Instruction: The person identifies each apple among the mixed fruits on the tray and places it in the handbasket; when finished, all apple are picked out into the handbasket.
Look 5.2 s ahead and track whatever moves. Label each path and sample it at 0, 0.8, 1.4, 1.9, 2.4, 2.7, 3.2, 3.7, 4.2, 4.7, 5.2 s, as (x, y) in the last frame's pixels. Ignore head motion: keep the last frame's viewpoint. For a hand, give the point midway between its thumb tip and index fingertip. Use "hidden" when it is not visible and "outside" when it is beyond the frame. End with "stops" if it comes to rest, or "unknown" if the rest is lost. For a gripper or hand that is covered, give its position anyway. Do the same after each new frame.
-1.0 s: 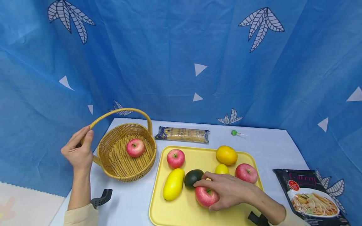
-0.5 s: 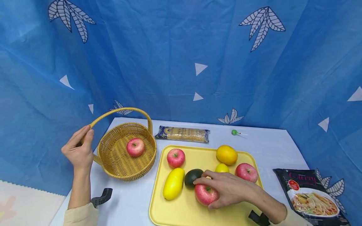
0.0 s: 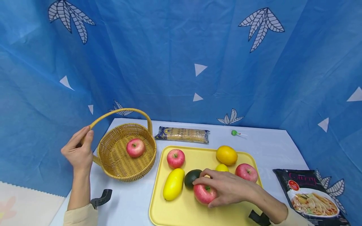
red apple: (205, 193) (204, 191) (201, 188) (198, 185) (196, 182) (195, 181) (193, 180) (190, 178) (187, 177) (184, 176) (182, 174)
right hand: (201, 199) (198, 196) (195, 194) (191, 191) (190, 188) (189, 187) (187, 185) (183, 183) (180, 183) (176, 181) (175, 178)

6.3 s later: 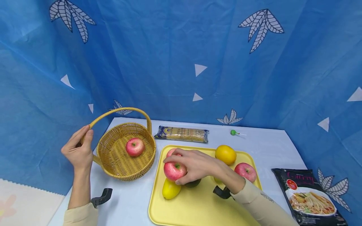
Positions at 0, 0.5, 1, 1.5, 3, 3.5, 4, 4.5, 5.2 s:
red apple: (175, 169) (173, 167) (172, 164) (171, 160) (158, 158) (153, 158) (148, 157) (144, 159) (140, 158)
right hand: (168, 175) (167, 172) (165, 168) (164, 164) (151, 161) (146, 162) (141, 161) (136, 161) (132, 160)

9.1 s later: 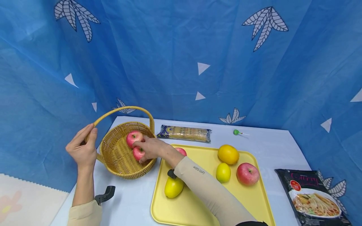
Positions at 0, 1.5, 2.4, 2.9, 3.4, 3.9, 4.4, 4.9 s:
right hand: (133, 155) (133, 152) (135, 150) (135, 150) (138, 148) (149, 148) (161, 149) (167, 149)

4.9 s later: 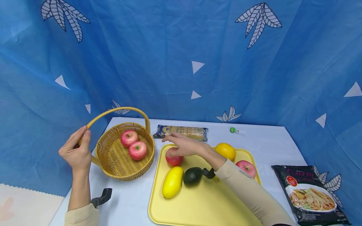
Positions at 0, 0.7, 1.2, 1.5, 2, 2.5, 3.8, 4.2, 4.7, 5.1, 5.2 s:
red apple: (174, 158) (174, 158) (174, 158) (174, 158) (174, 158) (174, 158) (171, 156) (169, 153) (165, 150) (159, 151) (158, 151)
right hand: (163, 150) (164, 151) (165, 156) (167, 159) (167, 160) (168, 161) (165, 159) (163, 156) (159, 154) (152, 156) (151, 156)

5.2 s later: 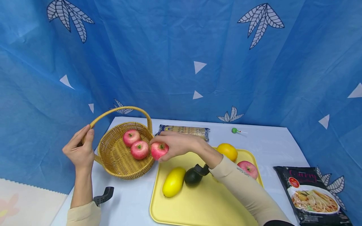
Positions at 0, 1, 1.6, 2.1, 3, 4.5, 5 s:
red apple: (159, 150) (144, 152) (139, 156) (135, 159) (133, 160) (137, 160) (139, 155)
right hand: (153, 155) (136, 156) (130, 160) (128, 163) (126, 163) (130, 164) (132, 157)

